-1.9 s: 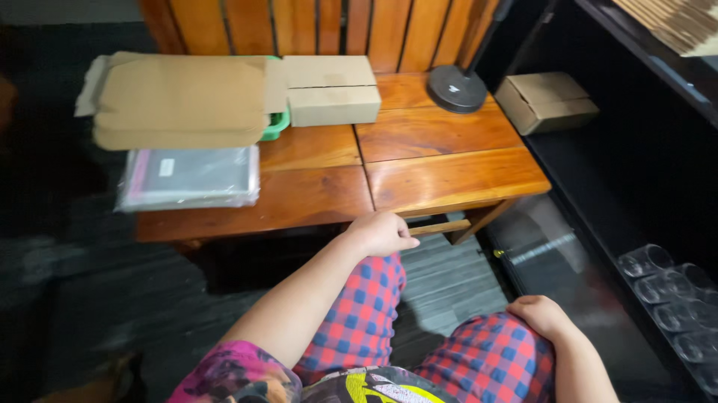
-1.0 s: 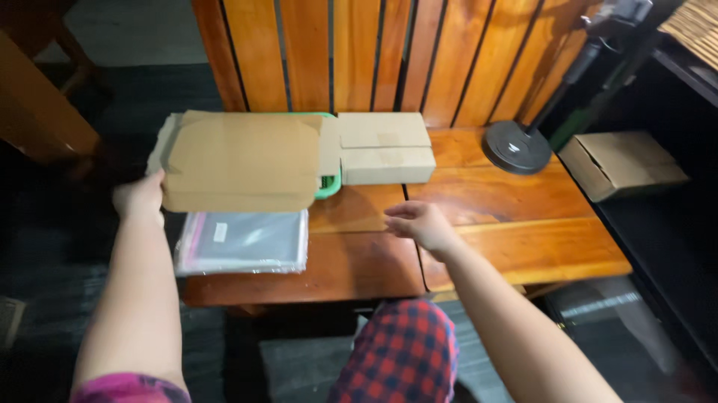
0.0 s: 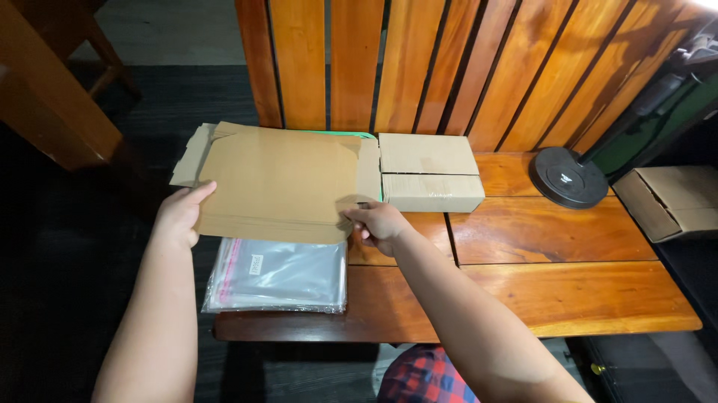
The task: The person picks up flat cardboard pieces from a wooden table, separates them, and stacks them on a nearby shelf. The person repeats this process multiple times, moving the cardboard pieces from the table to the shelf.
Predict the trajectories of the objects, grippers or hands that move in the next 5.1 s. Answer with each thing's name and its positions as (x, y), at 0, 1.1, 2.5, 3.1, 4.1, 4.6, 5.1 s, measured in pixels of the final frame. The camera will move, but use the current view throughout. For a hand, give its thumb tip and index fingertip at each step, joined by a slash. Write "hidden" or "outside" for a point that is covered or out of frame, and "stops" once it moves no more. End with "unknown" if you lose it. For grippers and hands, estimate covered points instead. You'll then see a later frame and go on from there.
stack of flat cardboard box blanks: (280, 182) (366, 213) (598, 337) (617, 350) (687, 337) (646, 316) (596, 299)
left hand: (226, 180)/(206, 187) (304, 205)/(274, 205) (541, 319)/(514, 315) outside/(558, 355) (675, 269)/(669, 281) (550, 223)/(543, 208) (486, 246)/(467, 236)
right hand: (346, 211)/(351, 218) (465, 249)/(464, 234) (602, 385)/(596, 373) (597, 357)/(586, 348) (585, 350)/(594, 340) outside (705, 361)/outside

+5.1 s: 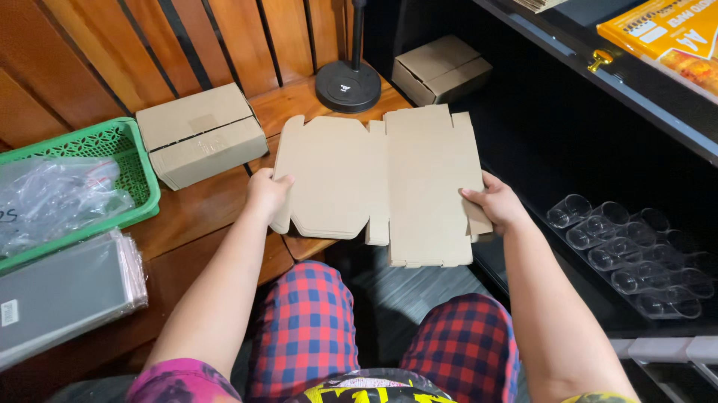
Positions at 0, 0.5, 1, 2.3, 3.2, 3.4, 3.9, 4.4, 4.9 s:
stack of flat cardboard box blanks: (379, 181) (373, 172) (368, 167) (343, 175) (345, 185) stops
left hand: (295, 178)/(281, 175) (290, 174)/(270, 167) (297, 198)/(266, 183) (297, 223)/(263, 191) (285, 208)/(262, 189) (282, 209)/(259, 190) (279, 204)/(263, 189) (285, 202)/(266, 189) (301, 172)/(289, 156)
right hand: (459, 191)/(468, 169) (450, 183)/(465, 170) (449, 207)/(470, 198) (454, 224)/(472, 212) (454, 224)/(472, 215) (454, 223)/(473, 214) (457, 223)/(469, 215) (469, 221)/(474, 216) (464, 223)/(476, 215)

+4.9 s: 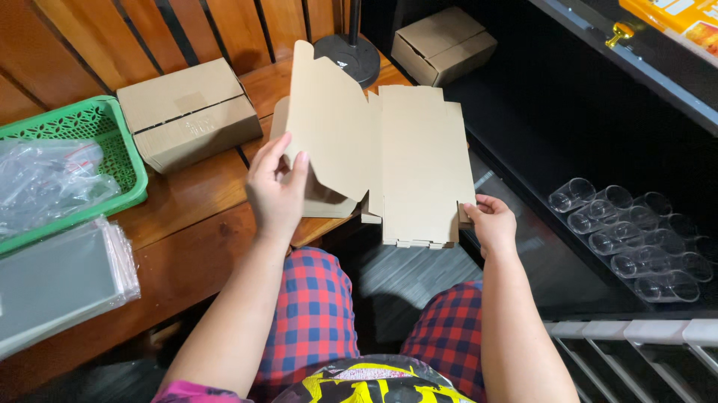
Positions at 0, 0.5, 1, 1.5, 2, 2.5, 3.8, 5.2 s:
flat cardboard box blank: (376, 153) (421, 139) (432, 158) (433, 152) (406, 151) (362, 109) outside outside
left hand: (300, 154)/(287, 135) (414, 175)/(410, 152) (399, 191)/(390, 173) (397, 189)/(387, 170) (374, 142)/(362, 128) (354, 135)/(334, 127) (538, 44)/(519, 62) outside/(617, 10)
right hand: (466, 206)/(478, 198) (467, 201)/(476, 191) (519, 190)/(477, 187) (458, 201)/(467, 189) (467, 193)/(464, 183) (423, 192)/(428, 190) outside outside

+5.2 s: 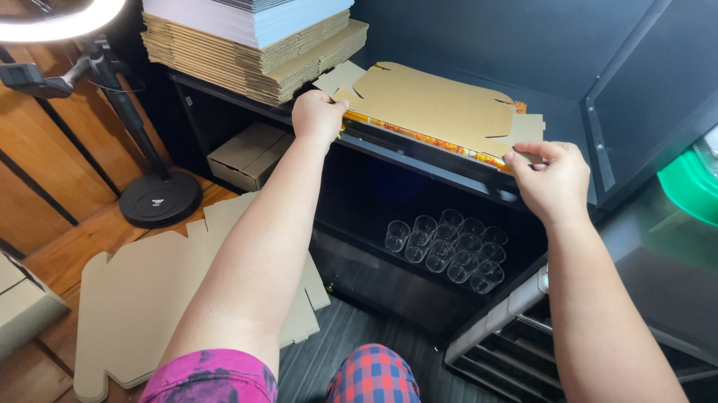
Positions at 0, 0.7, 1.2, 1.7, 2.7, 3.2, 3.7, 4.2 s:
flat cardboard box blank: (432, 109) (431, 109) (433, 109) (203, 138) stops
left hand: (345, 103)/(329, 114) (347, 102)/(334, 105) (345, 102)/(311, 91) (296, 182)/(264, 159) (121, 353)/(67, 353) (119, 352)/(67, 353) (117, 355)/(70, 354) (99, 358)/(68, 351)
right hand: (511, 155)/(516, 147) (505, 160)/(518, 151) (505, 161)/(519, 152) (504, 170)/(509, 165) (228, 304)/(228, 282) (215, 310)/(221, 288) stops

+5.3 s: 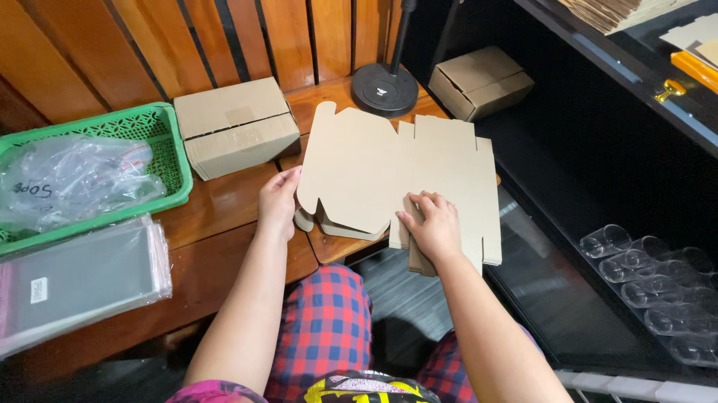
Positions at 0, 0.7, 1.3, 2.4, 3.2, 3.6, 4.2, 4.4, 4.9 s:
flat cardboard box blank: (398, 179) (399, 184) (399, 186) (415, 188) (445, 207) (441, 199) (435, 177) (434, 181) (417, 187)
left hand: (298, 172)/(300, 166) (300, 175)/(308, 166) (311, 187)/(303, 170) (393, 164)/(402, 151) (387, 239)/(379, 226) (362, 201)/(346, 194) (406, 208)/(387, 200) (405, 212)/(385, 204) (381, 207)/(361, 191)
right hand: (399, 214)/(410, 197) (483, 220)/(505, 212) (487, 223)/(501, 220) (490, 207)/(485, 211) (485, 227)/(480, 226) (477, 223)/(477, 214) (434, 211)/(438, 203) (428, 215)/(436, 208) (455, 208)/(463, 205)

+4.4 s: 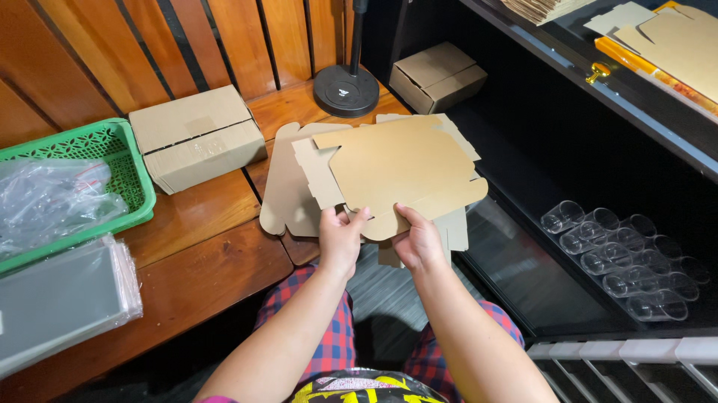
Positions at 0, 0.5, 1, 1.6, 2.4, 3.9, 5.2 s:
flat cardboard box blank: (398, 175) (383, 182) (376, 182) (375, 183) (375, 184) (410, 166) outside
left hand: (372, 207)/(353, 201) (349, 204)/(329, 191) (323, 197)/(296, 184) (315, 204)/(297, 183) (316, 203)/(303, 186) (334, 192)/(319, 161) (676, 12)/outside
right hand: (397, 208)/(403, 200) (421, 199)/(429, 195) (434, 212)/(452, 200) (425, 220)/(450, 199) (432, 215)/(450, 205) (482, 227)/(509, 193) outside

